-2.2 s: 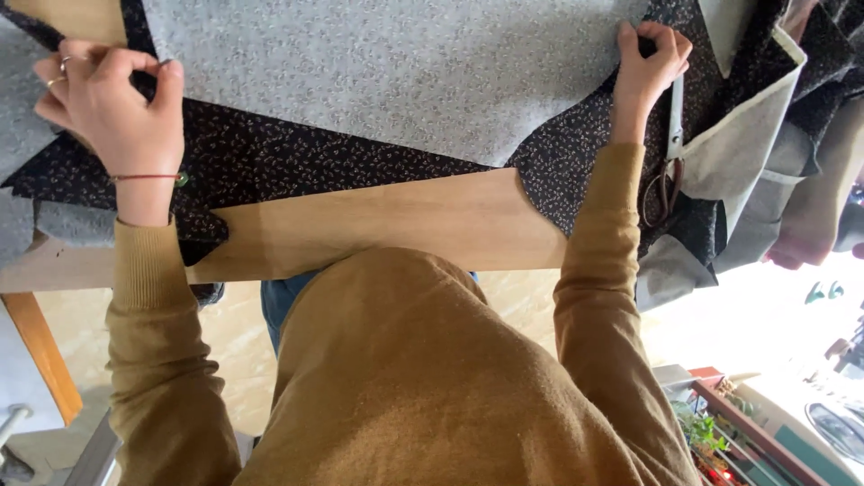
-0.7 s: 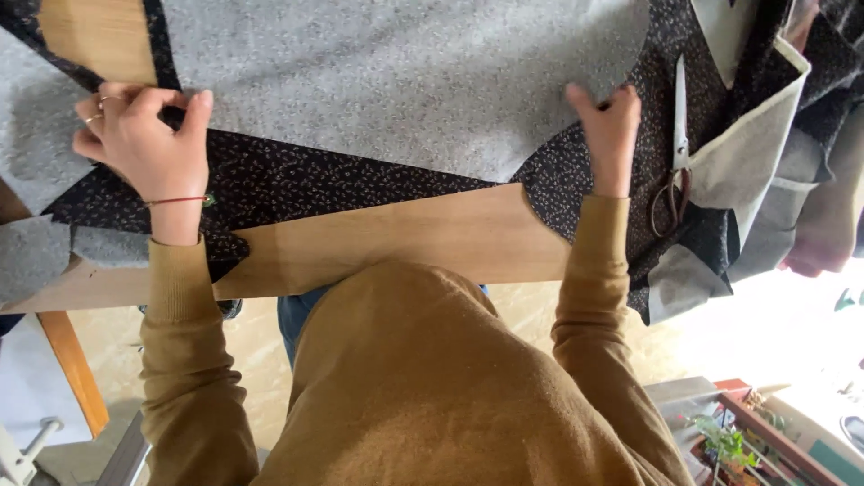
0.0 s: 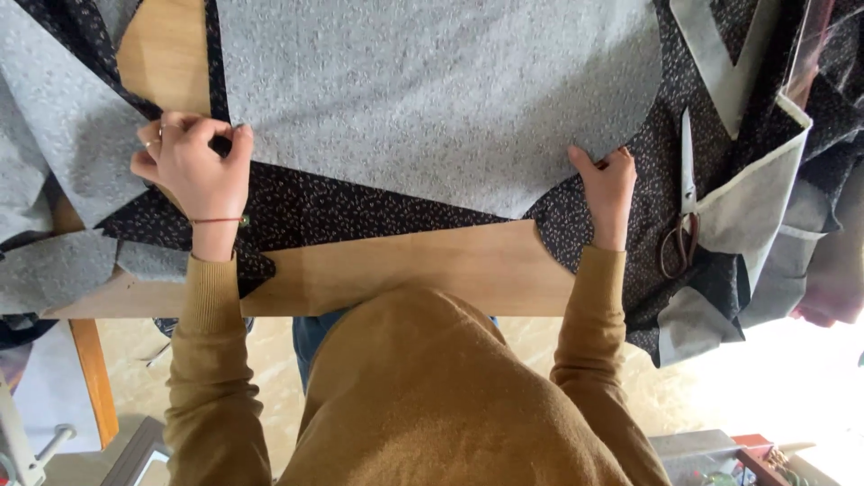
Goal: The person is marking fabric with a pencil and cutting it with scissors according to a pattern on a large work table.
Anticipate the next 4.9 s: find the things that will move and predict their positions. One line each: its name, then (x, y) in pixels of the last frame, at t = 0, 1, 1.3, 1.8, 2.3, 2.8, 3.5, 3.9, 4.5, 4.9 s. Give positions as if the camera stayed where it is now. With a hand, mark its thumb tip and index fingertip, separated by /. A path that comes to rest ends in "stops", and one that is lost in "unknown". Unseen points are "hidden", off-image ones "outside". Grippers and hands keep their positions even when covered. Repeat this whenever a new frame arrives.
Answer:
large tailor's scissors with dark red handles: (687, 203) (687, 203) (687, 203) (686, 208) (687, 195) (663, 202) (632, 256) (610, 232) (597, 234) (586, 233)
large light gray fabric pattern piece: (432, 94) (525, 112) stops
left hand: (240, 126)/(234, 144) (334, 27)/outside (272, 49)/outside (525, 117)/(520, 60) (563, 254)/(587, 219) (557, 271)/(583, 232) (501, 255)/(503, 237) (511, 223)/(511, 223) stops
right hand: (570, 150)/(600, 183) (588, 84)/(631, 56) (658, 182)/(689, 161) (690, 248)/(713, 229) (676, 252)/(707, 215) (671, 268)/(647, 236) (693, 284)/(639, 257) (664, 247)/(609, 230) (639, 258)/(592, 228) (621, 259)/(578, 223)

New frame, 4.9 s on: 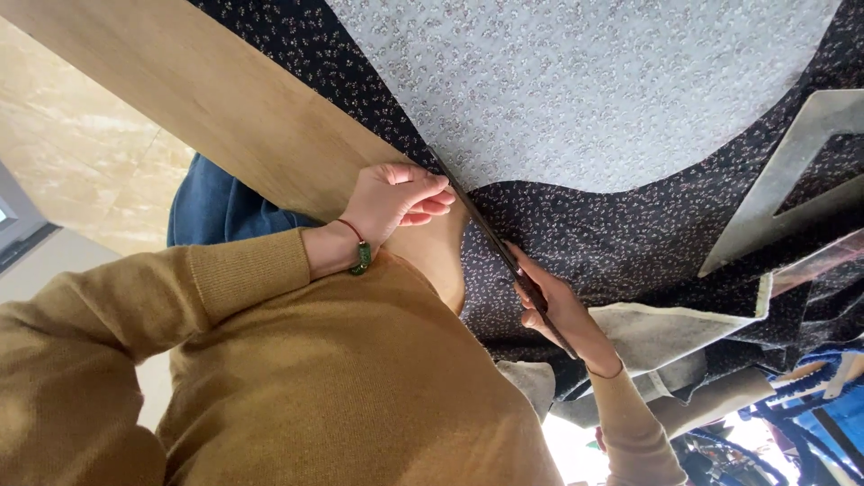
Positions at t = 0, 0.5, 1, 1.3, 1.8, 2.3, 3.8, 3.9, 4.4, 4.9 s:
large tailor's scissors with dark red handles: (506, 257) (501, 254) (484, 223) (483, 216) (483, 213) (464, 199) (386, 109) (383, 112) (385, 112) (361, 85)
left hand: (449, 183)/(446, 188) (449, 181)/(447, 186) (446, 188)/(445, 189) (446, 191)/(446, 190) (388, 128)/(391, 140) (391, 133)/(390, 146) (357, 148)/(353, 177) (244, 13)/outside outside outside
right hand: (512, 315)/(508, 243) (502, 306)/(507, 247) (495, 272)/(486, 219) (490, 269)/(484, 215) (491, 265)/(486, 216) (465, 253)/(467, 194) (372, 162)/(383, 109) (376, 177)/(377, 110) (375, 175)/(382, 117) (345, 149)/(360, 87)

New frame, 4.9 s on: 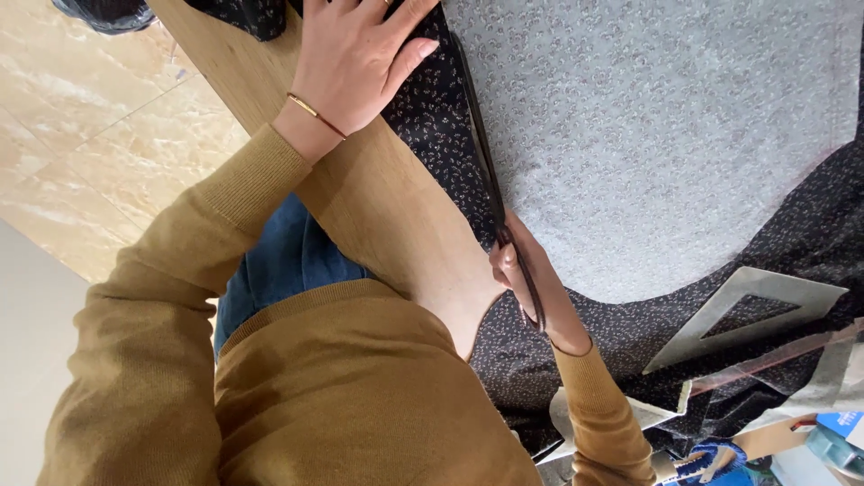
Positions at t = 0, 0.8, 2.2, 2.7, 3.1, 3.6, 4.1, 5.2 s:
large tailor's scissors with dark red handles: (494, 196) (487, 158) (468, 76) (451, 69) (391, 150) outside outside outside
triangular black floral fabric offcut: (419, 88) (419, 88) (419, 88) (374, 44) outside outside stops
left hand: (434, 29)/outside (405, 32)/outside (395, 27)/outside outside outside outside outside outside
right hand: (505, 253)/(484, 193) (498, 216)/(478, 161) (464, 125)/(454, 85) (447, 111)/(421, 102) (419, 206)/(382, 155) (275, 29)/outside outside outside

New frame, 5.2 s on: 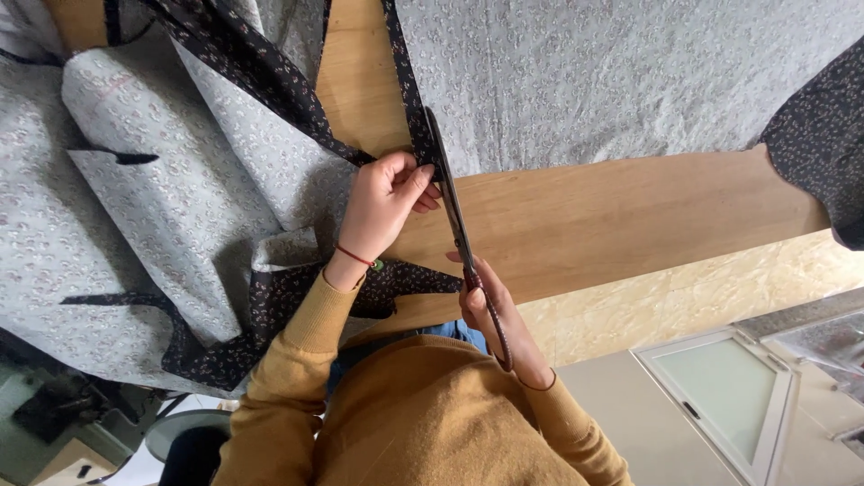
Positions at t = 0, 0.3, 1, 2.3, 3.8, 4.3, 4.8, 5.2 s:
large tailor's scissors with dark red handles: (460, 238) (455, 212) (449, 183) (431, 111) (426, 73) (430, 77) (433, 83) (426, 68)
narrow black floral fabric strip: (405, 78) (403, 62) (398, 38) (402, 53) outside stops
long twisted black and gray fabric scrap: (250, 65) (250, 65) (250, 65) (250, 65) outside outside outside outside
left hand: (431, 170)/(429, 186) (430, 172)/(429, 188) (430, 177)/(427, 193) (416, 178)/(416, 200) outside unknown
right hand: (476, 289)/(448, 257) (473, 256)/(439, 233) (462, 222)/(433, 212) (440, 134)/(431, 166) (434, 91)/(412, 130) (444, 98)/(412, 133) (446, 100)/(412, 128) (436, 92)/(412, 122)

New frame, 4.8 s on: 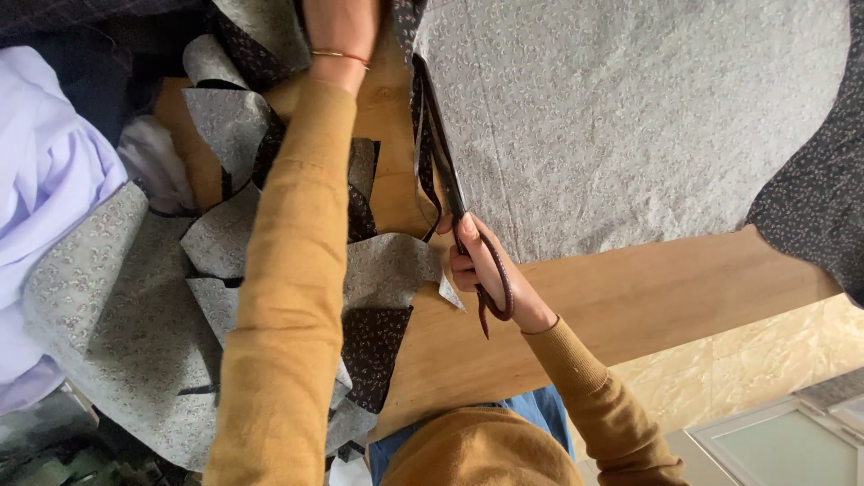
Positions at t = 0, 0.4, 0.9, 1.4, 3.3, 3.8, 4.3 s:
large tailor's scissors with dark red handles: (455, 200) (449, 191) (447, 190) (445, 190) (432, 153) (427, 145) (437, 159)
long twisted black and gray fabric scrap: (257, 128) (230, 134) (244, 117) stops
left hand: (361, 7)/(356, 1) (303, 58)/(307, 66) unknown
right hand: (466, 213)/(440, 233) (458, 209)/(439, 229) (456, 210)/(437, 230) (451, 215)/(435, 236) (428, 173)/(419, 194) (422, 163)/(419, 184) (435, 178)/(427, 202)

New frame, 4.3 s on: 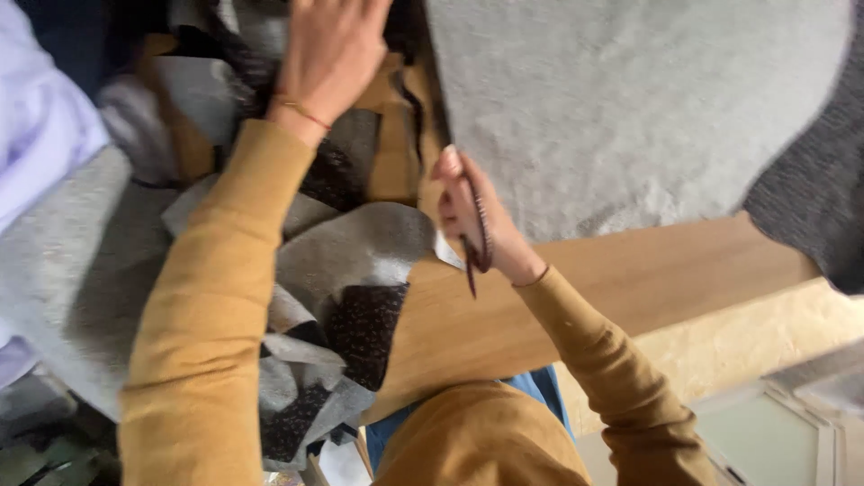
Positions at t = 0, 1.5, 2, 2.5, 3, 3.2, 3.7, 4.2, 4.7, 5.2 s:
large tailor's scissors with dark red handles: (445, 138) outside outside (754, 324) (799, 317) (820, 307) (792, 320) outside (841, 204) (843, 202)
left hand: (370, 33)/(387, 2) (545, 144)/(501, 83) (638, 240)/(666, 189) (697, 265)/(729, 215) (737, 253)/(759, 200) (723, 240)/(748, 212) (678, 236)/(724, 219) (703, 212)/(729, 187) (718, 210)/(719, 199) (724, 218)/(725, 219)
right hand: (444, 158)/(433, 184) (861, 178)/outside (863, 200)/outside (769, 348)/(718, 327) (835, 360)/(761, 329) outside/(784, 321) (849, 367)/(760, 328) outside/(856, 263) outside/(838, 213) outside/(827, 203)

